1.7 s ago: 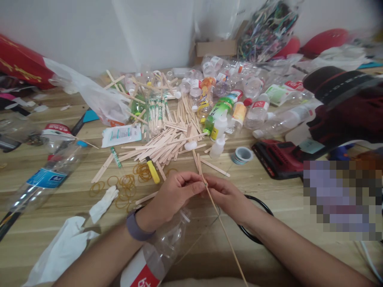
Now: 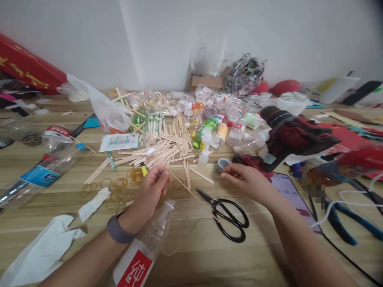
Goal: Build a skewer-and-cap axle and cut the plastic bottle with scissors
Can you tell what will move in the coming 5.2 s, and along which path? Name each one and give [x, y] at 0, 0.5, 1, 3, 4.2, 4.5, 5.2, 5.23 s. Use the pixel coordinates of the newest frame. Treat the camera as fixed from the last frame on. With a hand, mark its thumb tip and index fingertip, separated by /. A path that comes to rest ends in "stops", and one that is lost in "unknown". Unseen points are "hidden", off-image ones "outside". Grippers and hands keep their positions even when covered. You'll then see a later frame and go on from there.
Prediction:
wooden skewer axle with white bottle cap: [190, 192] [189, 201] [186, 206] [186, 203] stops
white glue bottle with yellow-green label: [203, 158] [204, 157] [202, 167] hidden [193, 173] [189, 176] stops
left hand: [172, 170]/[168, 177] [174, 180]/[171, 186] [175, 186]/[173, 191] [175, 184]/[174, 188] [177, 186]/[175, 192] stops
right hand: [221, 173]/[222, 175] [201, 164]/[206, 159] [200, 171]/[200, 164] unknown

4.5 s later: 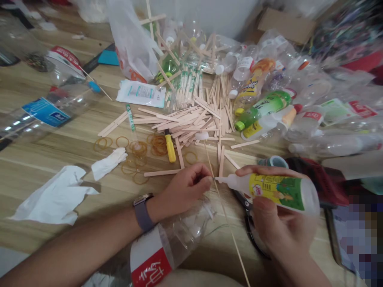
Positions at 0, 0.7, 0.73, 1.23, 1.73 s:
white glue bottle with yellow-green label: [274, 191] [274, 194] [275, 194] [275, 195] [275, 198]
right hand: [255, 195]/[262, 172] [251, 203]/[259, 176] [251, 203]/[259, 176] [250, 203]/[258, 178] [249, 198]/[261, 182]

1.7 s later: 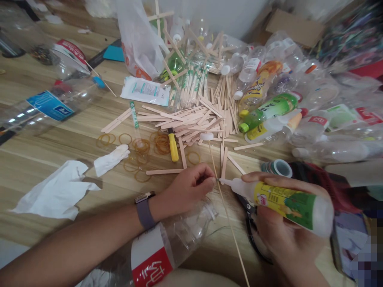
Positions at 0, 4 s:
right hand: [255, 200]/[268, 185] [247, 201]/[260, 186]

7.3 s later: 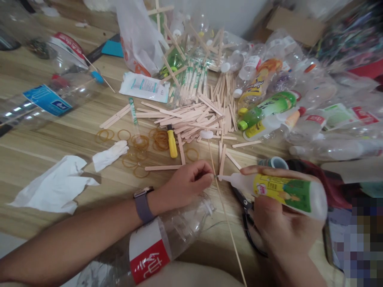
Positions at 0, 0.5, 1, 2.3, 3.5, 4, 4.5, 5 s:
wooden skewer axle with white bottle cap: [224, 206] [224, 206] [224, 206] [226, 208] [229, 217] stops
white glue bottle with yellow-green label: [279, 191] [276, 197] hidden [273, 168] [305, 193] [301, 201] [301, 245] [308, 252]
left hand: [216, 176]/[211, 183] [216, 176]/[211, 182] [217, 175]/[212, 182] [218, 176]/[214, 181] [218, 180]/[215, 189] stops

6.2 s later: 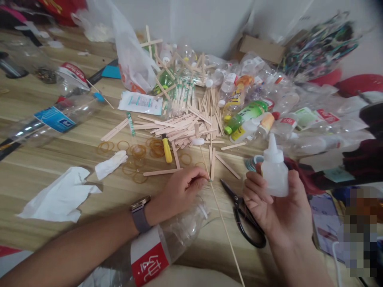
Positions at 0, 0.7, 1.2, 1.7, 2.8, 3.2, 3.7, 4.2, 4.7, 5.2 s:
wooden skewer axle with white bottle cap: [219, 209] [219, 210] [219, 210] [218, 210] [222, 209] [223, 209] [213, 211] [227, 210] [229, 211] [224, 212]
white glue bottle with yellow-green label: [274, 170] [242, 151] stops
left hand: [206, 179]/[207, 185] [205, 180]/[207, 184] [205, 179]/[208, 183] [205, 180]/[208, 185] [206, 179]/[213, 181] [206, 180]/[214, 178] [206, 181]/[215, 179] [205, 179]/[214, 175] [202, 181]/[210, 181] [203, 168]/[205, 173]
right hand: [294, 168]/[259, 172] [228, 154]/[236, 144] [233, 162]/[247, 145] [213, 187]/[209, 183] [207, 178]/[205, 181] [207, 177]/[209, 185] [202, 185]/[207, 184] [216, 180]/[215, 187] [220, 180]/[220, 187] [216, 185]/[219, 194]

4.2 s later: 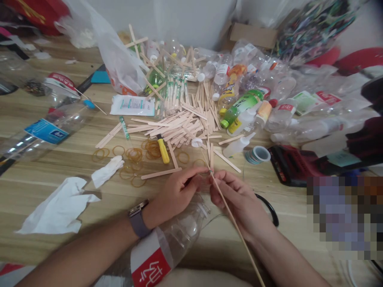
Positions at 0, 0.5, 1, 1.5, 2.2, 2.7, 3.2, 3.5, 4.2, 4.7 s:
wooden skewer axle with white bottle cap: [227, 207] [229, 208] [224, 209] [221, 209] [226, 210] [220, 189] [213, 182] [219, 188] [217, 187] [222, 181]
left hand: [203, 177]/[212, 172] [200, 179]/[209, 178] [199, 166]/[203, 171] [205, 170]/[204, 176] [211, 173]/[202, 181] [204, 166]/[196, 174] [202, 168]/[200, 174] [203, 171]/[202, 177] [198, 164]/[198, 168] [195, 161]/[194, 167]
right hand: [212, 178]/[213, 184] [216, 177]/[218, 184] [212, 183]/[217, 191] [210, 184]/[216, 193] [214, 186]/[217, 195] [202, 181]/[202, 194] [198, 184]/[199, 201] [215, 186]/[215, 194] [213, 210]/[199, 194] [194, 176]/[186, 165]

